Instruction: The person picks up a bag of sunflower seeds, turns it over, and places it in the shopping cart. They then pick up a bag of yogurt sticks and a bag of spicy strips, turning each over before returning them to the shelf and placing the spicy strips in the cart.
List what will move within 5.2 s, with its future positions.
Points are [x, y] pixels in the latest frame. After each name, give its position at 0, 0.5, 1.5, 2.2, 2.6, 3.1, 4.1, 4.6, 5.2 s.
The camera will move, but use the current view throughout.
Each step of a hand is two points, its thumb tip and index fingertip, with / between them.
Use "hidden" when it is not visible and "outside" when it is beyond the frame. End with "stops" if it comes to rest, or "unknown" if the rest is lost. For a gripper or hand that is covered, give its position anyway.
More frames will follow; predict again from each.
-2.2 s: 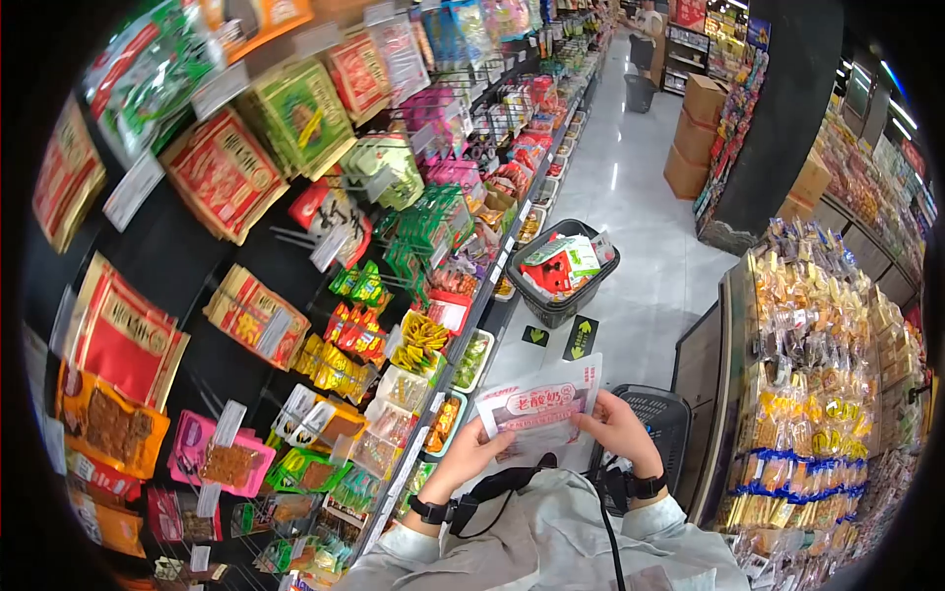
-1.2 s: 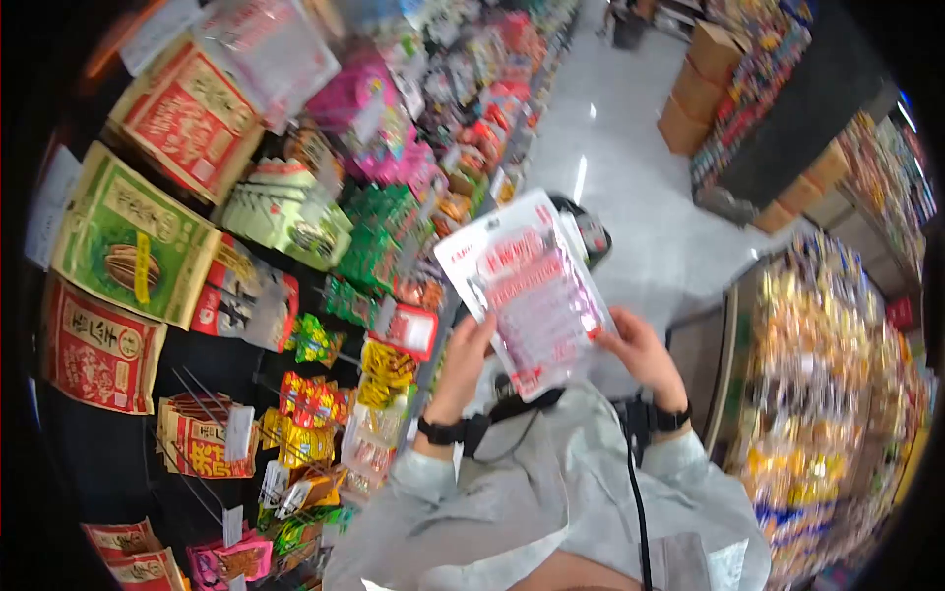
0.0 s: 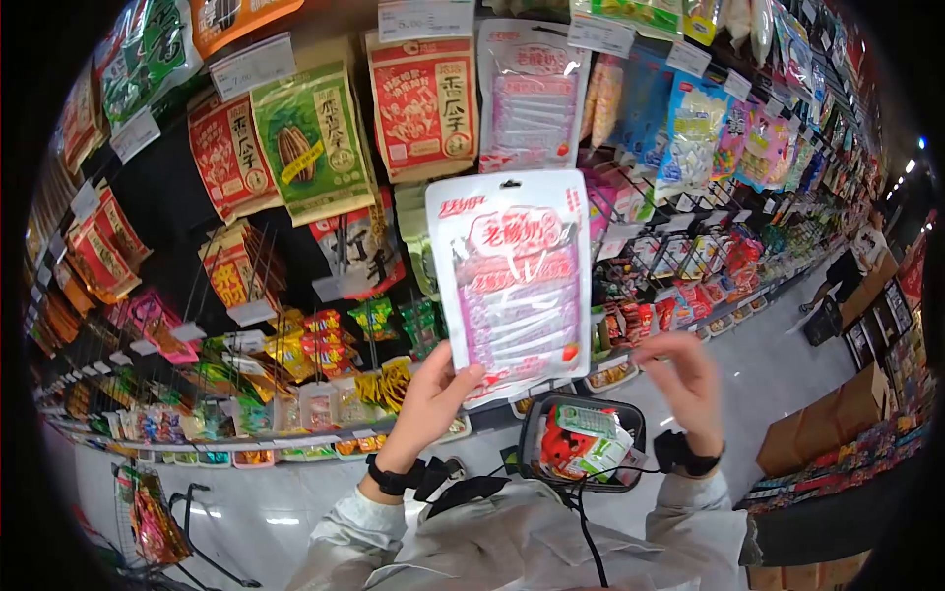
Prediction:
white and pink yogurt sticks bag: [512, 281] [549, 126] [542, 118] [534, 99] [534, 99] [523, 102] [492, 135] [492, 135] hidden
left hand: [480, 368]/[483, 341] [505, 205]/[504, 202] [505, 193]/[504, 179] [504, 174]/[503, 156] [503, 173]/[502, 153] [512, 179]/[509, 158] [299, 412]/[297, 408] [230, 567]/[230, 562] outside
right hand: [650, 367]/[647, 347] [733, 507]/[807, 568] [603, 139]/[608, 108] [575, 117]/[597, 74] [571, 114]/[595, 72] [537, 94]/[555, 50] [443, 316]/[445, 314] [296, 467]/[294, 465] [182, 510]/[182, 509]

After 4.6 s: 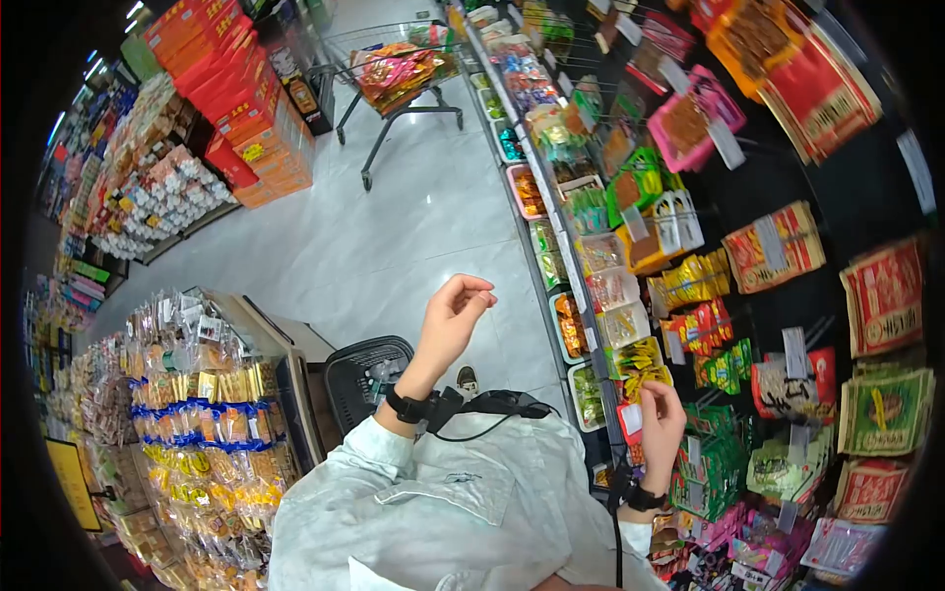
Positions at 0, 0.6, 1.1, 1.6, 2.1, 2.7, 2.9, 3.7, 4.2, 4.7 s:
red and tan sunflower seed bag: hidden [393, 51] [393, 51] [393, 51] [393, 51] [393, 58] [405, 68] [469, 14] [481, 58] [524, 134]
left hand: [487, 295]/[491, 290] [336, 189]/[340, 188] [337, 89]/[340, 90] [369, 31]/[371, 33] [393, 11]/[394, 12] [396, 64]/[400, 68] [400, 70]/[404, 74] [462, 12]/[459, 11] [443, 30]/[458, 37] [502, 92]/[536, 117]
right hand: [646, 394]/[646, 388] [506, 169]/[505, 166] [437, 54]/[433, 52] [468, 34]/[470, 34] [483, 10]/[485, 11] [475, 15]/[484, 17] [463, 11]/[472, 13] [436, 76]/[446, 81] [437, 78]/[468, 100] [489, 130]/[504, 156]

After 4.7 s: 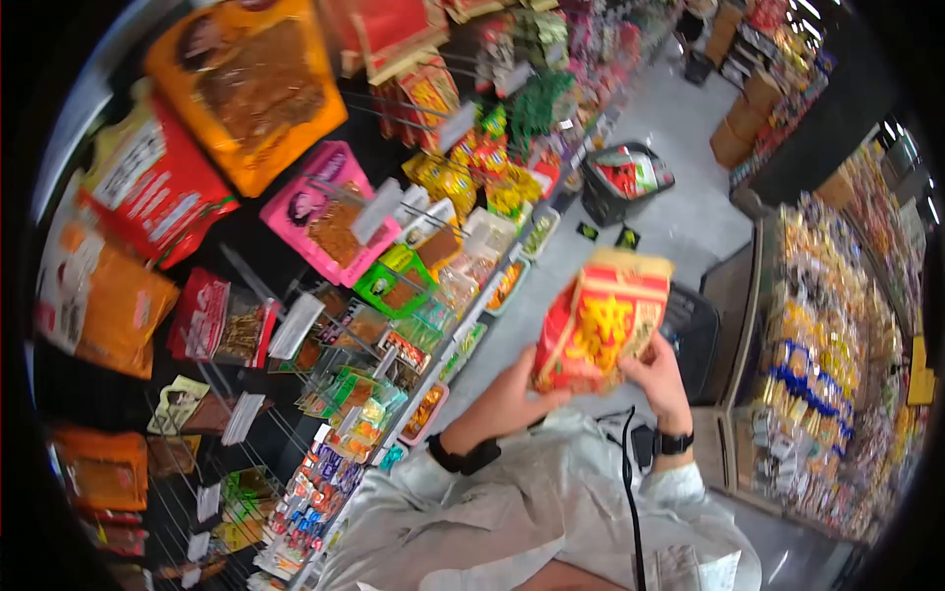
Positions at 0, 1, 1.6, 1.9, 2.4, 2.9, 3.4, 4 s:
red and tan sunflower seed bag: [602, 325] [556, 177] [509, 130] [503, 132] [482, 128] [439, 109] stops
left hand: [565, 398]/[556, 345] [564, 207]/[524, 187] [518, 158]/[470, 141] [523, 147]/[470, 143] [505, 141]/[454, 141] [458, 113]/[413, 115] [494, 188]/[470, 194] [552, 386]/[537, 391]
right hand: [618, 361]/[625, 326] [584, 178]/[573, 171] [536, 124]/[523, 120] [527, 121]/[512, 118] [507, 111]/[491, 110] [460, 93]/[453, 92] [511, 110]/[503, 108] [509, 251]/[506, 251]

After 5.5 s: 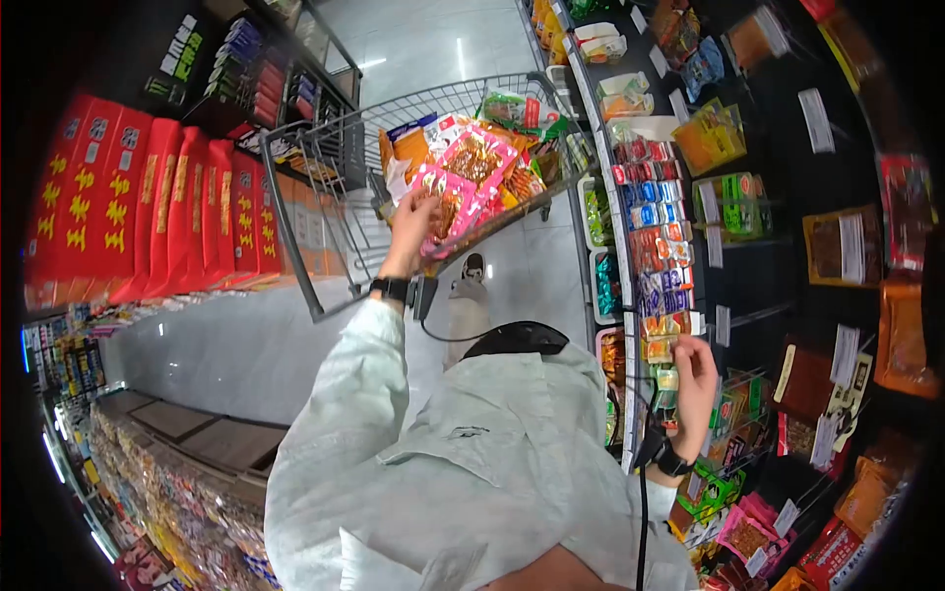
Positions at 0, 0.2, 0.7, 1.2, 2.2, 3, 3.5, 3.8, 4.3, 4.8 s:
pink spicy strips packet: [440, 207] [440, 207] [440, 206] [443, 166] [695, 517] outside outside outside outside [692, 573]
left hand: [434, 200]/[432, 192] [425, 174]/[421, 173] [427, 195]/[416, 193] [425, 165]/[420, 167] [721, 500]/[726, 497] [625, 571]/[631, 569] outside outside outside [714, 565]/[715, 563]
right hand: [680, 350]/[680, 341] [671, 340]/[672, 333] [650, 352]/[654, 349] [630, 431]/[636, 423] [609, 556]/[635, 550] outside outside outside outside outside/[707, 589]

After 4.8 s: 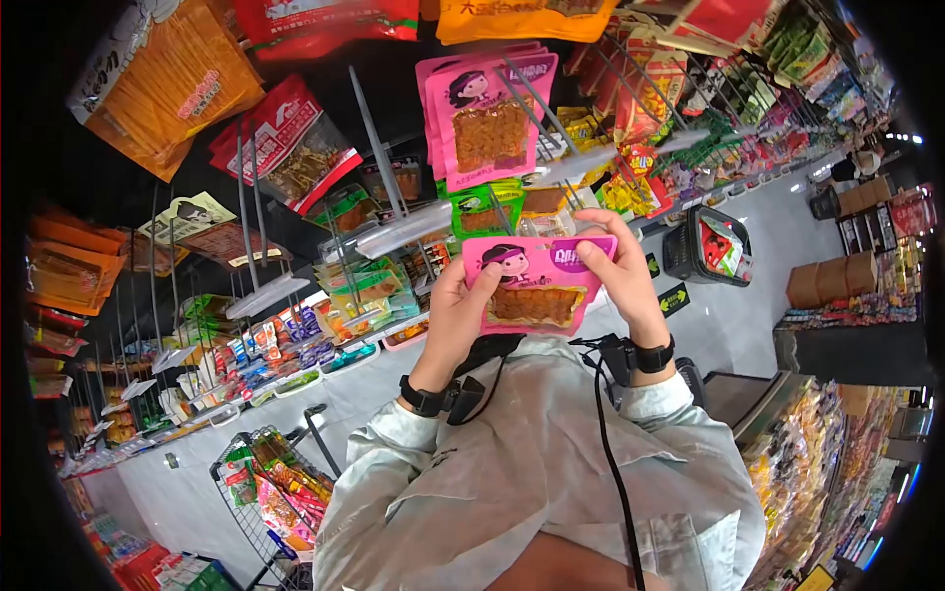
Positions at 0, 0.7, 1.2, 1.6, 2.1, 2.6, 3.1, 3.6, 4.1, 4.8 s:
pink spicy strips packet: [536, 284] [536, 188] [533, 202] [525, 175] [501, 124] [491, 136] stops
left hand: [495, 266]/[501, 251] [508, 197]/[506, 183] [508, 202]/[504, 198] [502, 169]/[497, 163] [470, 105]/[467, 105] [428, 272]/[423, 266] [415, 372]/[413, 365] [435, 525]/[433, 518] outside outside
right hand: [579, 245]/[576, 222] [575, 162]/[569, 157] [568, 171]/[563, 164] [563, 140]/[556, 138] [525, 91]/[543, 75] [593, 196]/[591, 196] [594, 302]/[590, 294] [516, 419]/[512, 412] [372, 555]/[368, 552] [308, 549]/[307, 544]

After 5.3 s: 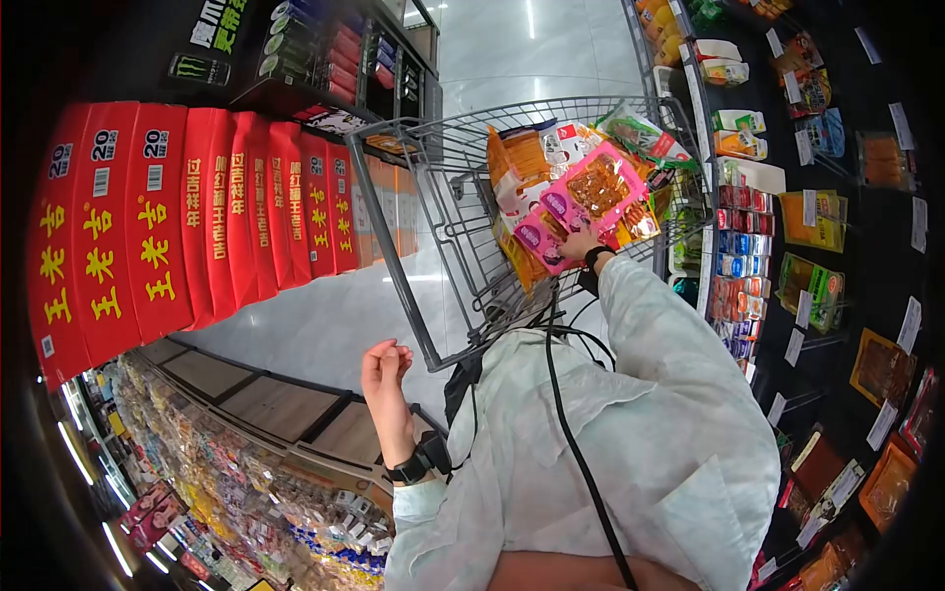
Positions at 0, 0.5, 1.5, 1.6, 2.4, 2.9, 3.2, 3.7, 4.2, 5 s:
pink spicy strips packet: [595, 189] [593, 197] [565, 566] [571, 577] outside outside [686, 587] [712, 586] [720, 582] [735, 575]
left hand: [389, 350]/[393, 345] [414, 335]/[421, 326] [547, 579]/[563, 573] [555, 590]/[570, 584] outside outside/[665, 588] [686, 582]/[693, 577] [710, 580]/[719, 576] [716, 576]/[723, 570] [719, 564]/[734, 554]
right hand: [557, 254]/[567, 246] [608, 231]/[609, 216] outside outside outside outside outside outside outside outside

